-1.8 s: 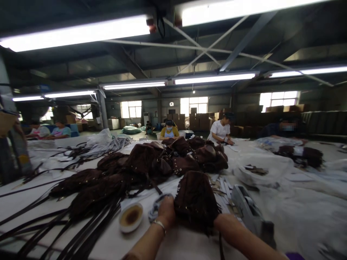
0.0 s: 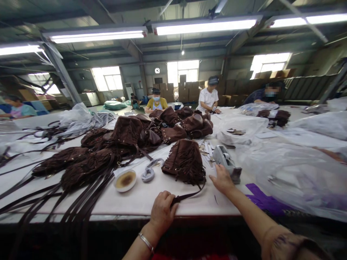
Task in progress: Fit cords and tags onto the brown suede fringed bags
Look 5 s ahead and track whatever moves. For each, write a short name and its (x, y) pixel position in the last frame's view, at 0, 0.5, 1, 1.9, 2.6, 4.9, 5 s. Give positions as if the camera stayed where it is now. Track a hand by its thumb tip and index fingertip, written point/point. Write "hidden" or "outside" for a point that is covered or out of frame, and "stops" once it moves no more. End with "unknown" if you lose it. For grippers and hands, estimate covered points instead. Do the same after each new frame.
left hand: (176, 204)/(177, 198) (174, 201)/(177, 198) (170, 204)/(171, 206) (158, 198)/(158, 195) unknown
right hand: (213, 175)/(215, 166) (174, 208)/(177, 200) (179, 203)/(178, 201) (175, 206)/(173, 204) (176, 201)/(180, 198) unknown

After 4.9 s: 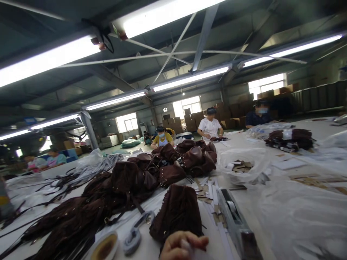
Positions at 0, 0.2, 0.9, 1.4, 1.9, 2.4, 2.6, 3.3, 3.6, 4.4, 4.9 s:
brown suede fringed bag with strap: hidden hidden hidden (170, 229) (157, 230) (160, 231) (160, 231) (164, 231) (170, 226) (167, 229) (169, 229)

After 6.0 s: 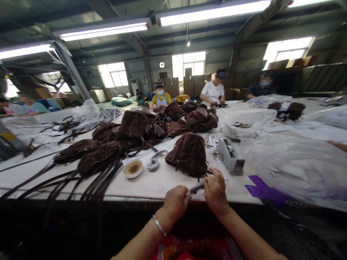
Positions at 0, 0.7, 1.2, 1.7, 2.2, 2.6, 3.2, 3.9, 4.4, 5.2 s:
white tissue paper strip: (196, 188) (195, 196) (196, 195) (203, 180) (202, 178) (198, 185) (185, 191) stops
left hand: (189, 196)/(188, 197) (195, 210)/(190, 205) (194, 206)/(193, 202) (206, 189)/(201, 186) (200, 191)/(199, 192) (194, 187)/(196, 186) (171, 197)/(173, 200) (178, 187)/(176, 188) (183, 189)/(182, 191) (183, 191)/(185, 190)
right hand: (207, 181)/(204, 183) (199, 181)/(197, 183) (202, 179)/(201, 182) (207, 166)/(207, 169) (210, 163)/(210, 166) (200, 185)/(195, 182) unknown

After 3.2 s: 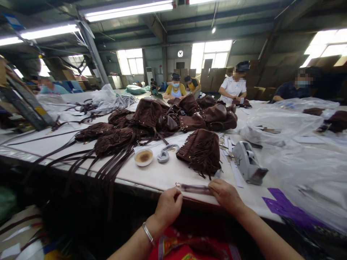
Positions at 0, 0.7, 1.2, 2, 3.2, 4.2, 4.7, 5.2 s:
white tissue paper strip: (195, 189) (196, 192) (196, 191) (197, 191) (197, 192) (198, 189) (200, 189) (203, 189)
left hand: (180, 192)/(181, 196) (187, 184)/(185, 184) (192, 187)/(191, 188) (192, 189)/(195, 188) (194, 188)/(193, 187) (204, 194)/(196, 194) unknown

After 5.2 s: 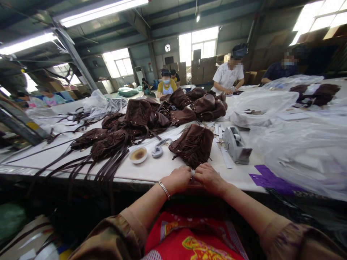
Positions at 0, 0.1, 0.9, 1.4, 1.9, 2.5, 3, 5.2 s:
right hand: (195, 179)/(197, 180) (195, 178)/(196, 177) (191, 182)/(190, 179) (192, 181)/(194, 179) (203, 172)/(199, 169) (226, 158)/(225, 160) (220, 161)/(221, 161) unknown

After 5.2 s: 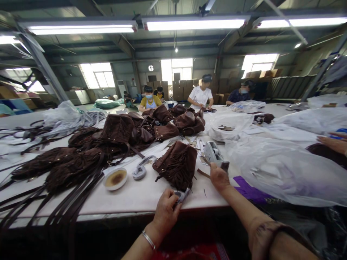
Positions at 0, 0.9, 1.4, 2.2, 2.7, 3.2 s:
white tissue paper strip: (183, 195) (181, 185) (183, 187) (185, 193) stops
brown cardboard strip: hidden (193, 203) (189, 201) (180, 196) (175, 192) (184, 210)
left hand: (178, 204)/(180, 203) (180, 189)/(179, 193) (182, 190)/(181, 192) (183, 200)/(184, 200) (180, 204)/(181, 202) (178, 203)/(178, 205)

